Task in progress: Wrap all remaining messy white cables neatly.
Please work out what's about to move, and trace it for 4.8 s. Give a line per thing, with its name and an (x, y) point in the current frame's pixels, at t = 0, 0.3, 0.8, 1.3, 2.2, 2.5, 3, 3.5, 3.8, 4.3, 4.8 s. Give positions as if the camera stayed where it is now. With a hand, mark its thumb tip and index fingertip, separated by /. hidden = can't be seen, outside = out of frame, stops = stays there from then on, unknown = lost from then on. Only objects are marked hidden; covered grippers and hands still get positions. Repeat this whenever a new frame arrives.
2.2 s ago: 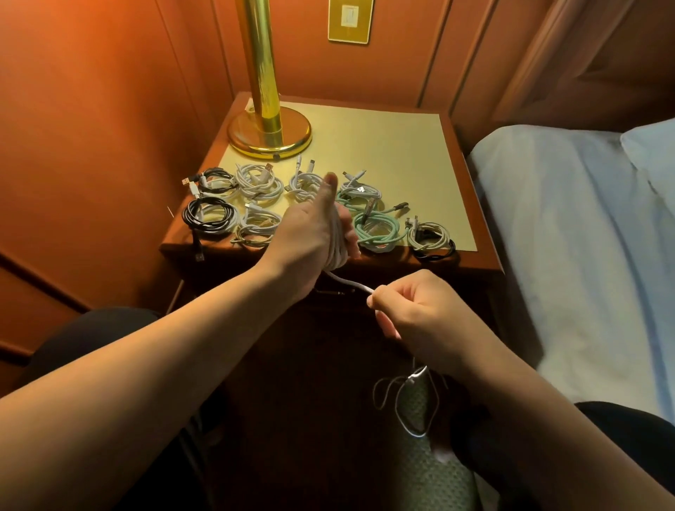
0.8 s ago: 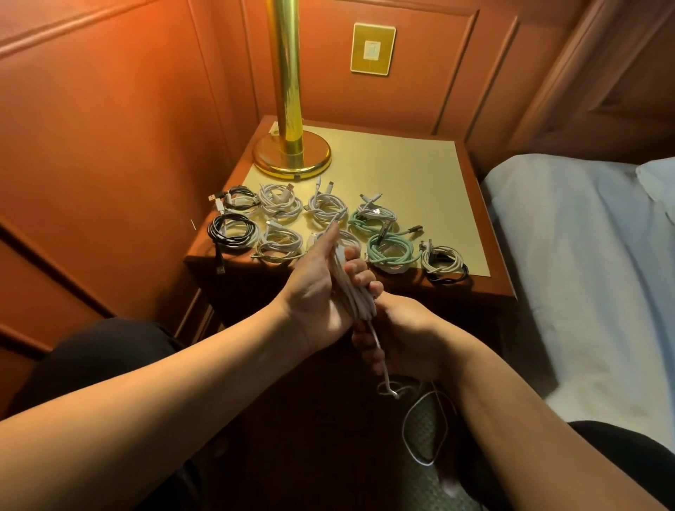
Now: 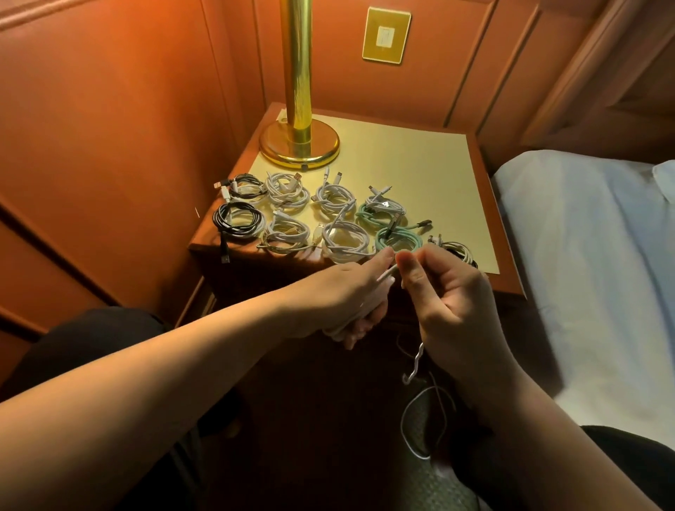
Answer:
long white cable: (364, 306) (388, 303) (352, 265) (376, 310) (370, 289) (353, 253) (381, 303) (384, 310) (379, 282) (349, 247) (397, 305)
left hand: (402, 249)/(380, 319) (414, 257)/(383, 325) (319, 203)/(350, 236) (415, 248)/(391, 313) (391, 229)/(402, 252) (366, 208)/(385, 222) (432, 248)/(405, 299) (429, 260)/(399, 285) (406, 234)/(388, 253) (351, 198)/(361, 217) (434, 259)/(429, 317)
right hand: (404, 254)/(407, 288) (417, 238)/(415, 293) (348, 309)/(370, 344) (398, 291)/(396, 315) (385, 275)/(383, 313) (361, 309)/(376, 361) (421, 274)/(420, 287) (415, 255)/(393, 284) (397, 271)/(370, 307) (381, 310)/(394, 357) (443, 259)/(432, 275)

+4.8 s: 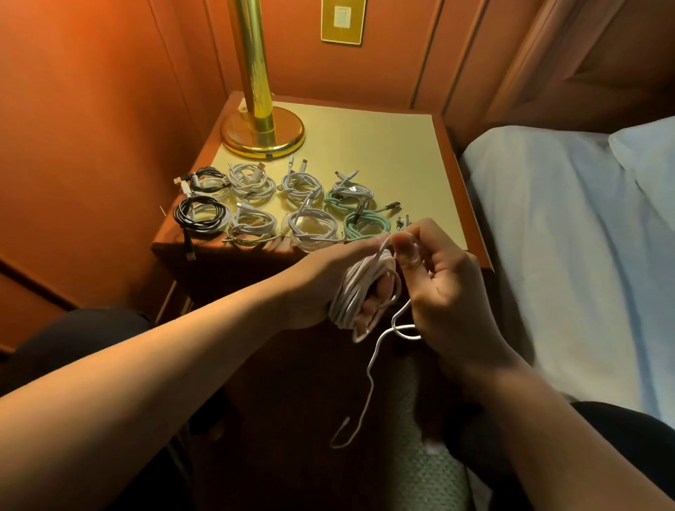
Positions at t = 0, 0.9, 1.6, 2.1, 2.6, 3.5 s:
long white cable: (361, 287) (359, 282) (343, 246) (356, 284) (314, 244) (347, 295)
left hand: (393, 238)/(394, 297) (374, 238)/(380, 255) (371, 246)/(351, 279) (386, 244)/(393, 259) (314, 196)/(321, 210) (388, 268)/(393, 276)
right hand: (401, 237)/(393, 254) (354, 298)/(354, 307) (365, 260)/(366, 298) (385, 233)/(377, 261) (325, 293)/(341, 337) (378, 237)/(375, 262)

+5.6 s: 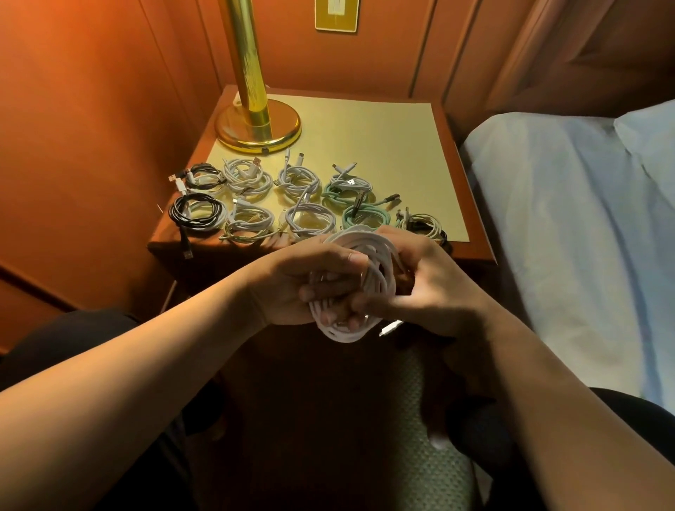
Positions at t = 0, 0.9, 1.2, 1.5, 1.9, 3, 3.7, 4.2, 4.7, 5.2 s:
long white cable: (354, 284) (365, 232) (356, 273) (344, 293) (312, 263) (312, 283) (316, 274) (318, 274) (329, 266) (286, 239)
left hand: (368, 275)/(360, 289) (371, 234)/(364, 226) (381, 228)/(370, 218) (361, 213)/(339, 253) (302, 189)/(285, 242) (318, 205)/(304, 255) (323, 203)/(306, 243) (322, 199)/(308, 241) (329, 204)/(314, 248) (271, 162)/(262, 215)
right hand: (354, 288)/(349, 258) (368, 215)/(370, 226) (349, 244)/(356, 258) (349, 260)/(347, 272) (362, 300)/(353, 308) (348, 270)/(311, 279) (326, 339)/(329, 305) (331, 300)/(363, 291) (314, 308)/(310, 285) (332, 309)/(335, 308)

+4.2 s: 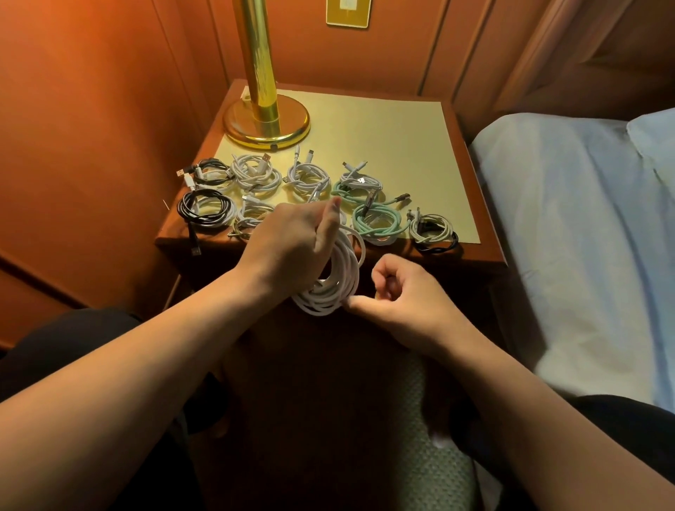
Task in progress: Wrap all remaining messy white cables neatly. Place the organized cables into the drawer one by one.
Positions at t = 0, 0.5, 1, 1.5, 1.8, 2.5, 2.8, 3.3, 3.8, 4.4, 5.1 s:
long white cable: (332, 274) (342, 266) (300, 238) (341, 213) (390, 163) (427, 166) (430, 178) stops
wooden nightstand drawer: (330, 283) (330, 283) (330, 283) (330, 283) (330, 283) (330, 283) (330, 283) (330, 283) (330, 283) (329, 285) (328, 308)
left hand: (337, 198)/(322, 240) (343, 203)/(327, 247) (285, 159)/(275, 212) (317, 140)/(316, 197) (357, 94)/(360, 154) (430, 130)/(397, 156) (431, 140)/(397, 156) (341, 156)/(324, 142) (294, 276)/(277, 234) (299, 290)/(281, 239) (302, 293)/(280, 238)
right hand: (343, 301)/(376, 292) (326, 308)/(322, 285) (345, 310)/(349, 309) (395, 228)/(395, 193) (384, 191)/(387, 175) (444, 150)/(443, 179) (444, 164)/(448, 190) (451, 176)/(470, 162) (326, 302)/(346, 267) (308, 323)/(331, 298) (299, 384)/(325, 347)

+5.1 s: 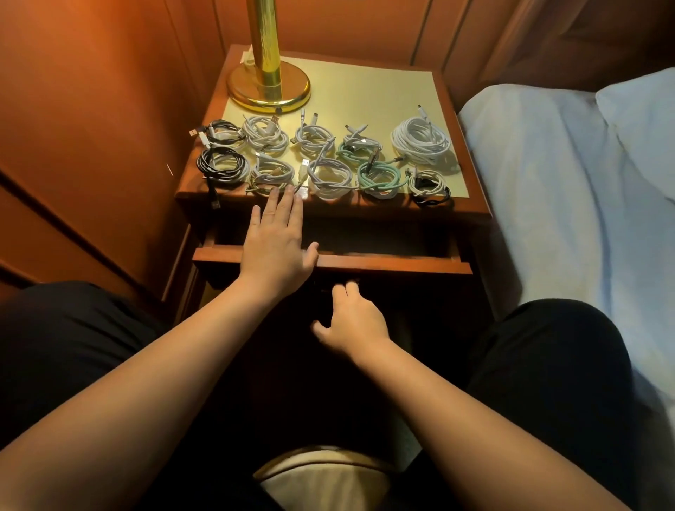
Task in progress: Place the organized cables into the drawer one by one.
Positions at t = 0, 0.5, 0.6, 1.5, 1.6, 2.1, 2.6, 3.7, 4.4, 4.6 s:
wooden nightstand drawer: (333, 261) (336, 285) (338, 289) (342, 312) (343, 313) (335, 317) stops
coiled black cable: (221, 164) (221, 164) (221, 164) (221, 164) (221, 164) (221, 164) (216, 167) (282, 179) (310, 276) (304, 302)
small coiled white cable: (227, 172) (227, 172) (227, 172) (227, 172) (227, 172) hidden hidden (225, 172) (263, 281) (244, 320)
left hand: (315, 240)/(294, 191) (311, 247)/(294, 194) (310, 247)/(295, 194) (312, 245)/(295, 191) (311, 245)/(295, 193) (265, 186)/(255, 173) (197, 136)/(191, 135) (224, 178)/(221, 179) (250, 293)/(249, 288) (240, 328)/(233, 308)
right hand: (313, 321)/(334, 291) (311, 369)/(337, 347) (310, 377)/(336, 355) (308, 428)/(344, 418) (306, 422)/(341, 420) (274, 275)/(277, 280) (208, 159)/(213, 148) (276, 198)/(277, 195) (309, 283)/(316, 287) (314, 309)/(326, 310)

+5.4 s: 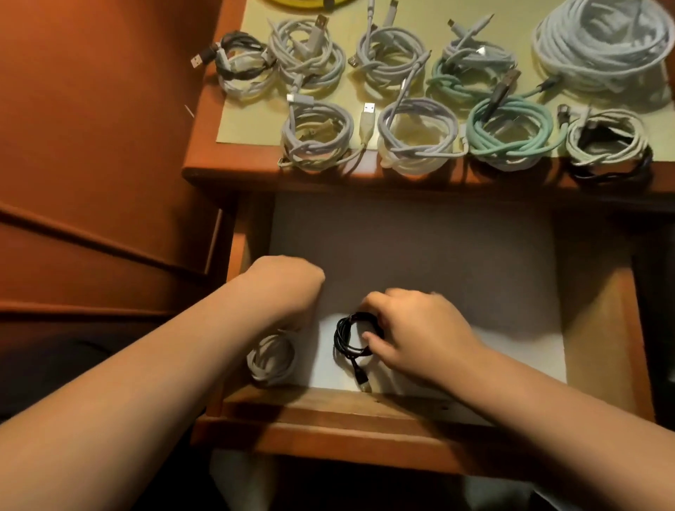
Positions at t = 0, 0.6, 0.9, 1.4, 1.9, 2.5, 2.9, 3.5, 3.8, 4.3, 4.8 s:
coiled black cable: (358, 336) (330, 363) (326, 369) (328, 374) stops
small coiled white cable: (271, 357) (271, 365) (275, 369) (281, 373) stops
coiled white cable: (317, 130) (317, 130) (317, 130) (317, 130) (305, 133) (390, 149) (462, 276) (438, 319) (425, 349) (435, 369) (437, 364)
thin coiled cream cable: (317, 154) (317, 154) (317, 154) (317, 154) (317, 154) (322, 143) (330, 190) (408, 320) (403, 341) (397, 374) (388, 370)
left hand: (294, 311)/(301, 308) (282, 344)/(280, 328) (286, 348)/(289, 326) (311, 219)/(291, 224) (285, 168)/(279, 166) (307, 164)/(307, 148) (326, 220)/(322, 204) (397, 321)/(391, 314) (393, 361)/(395, 350) (396, 395)/(375, 384) (396, 348)/(400, 344)
right hand: (361, 329)/(360, 306) (344, 358)/(347, 342) (338, 364)/(334, 342) (344, 247)/(349, 237) (316, 146)/(314, 138) (390, 206)/(391, 184) (461, 320)/(460, 309) (457, 340)/(452, 333) (450, 368)/(444, 354) (464, 390)/(454, 369) (476, 353)/(453, 345)

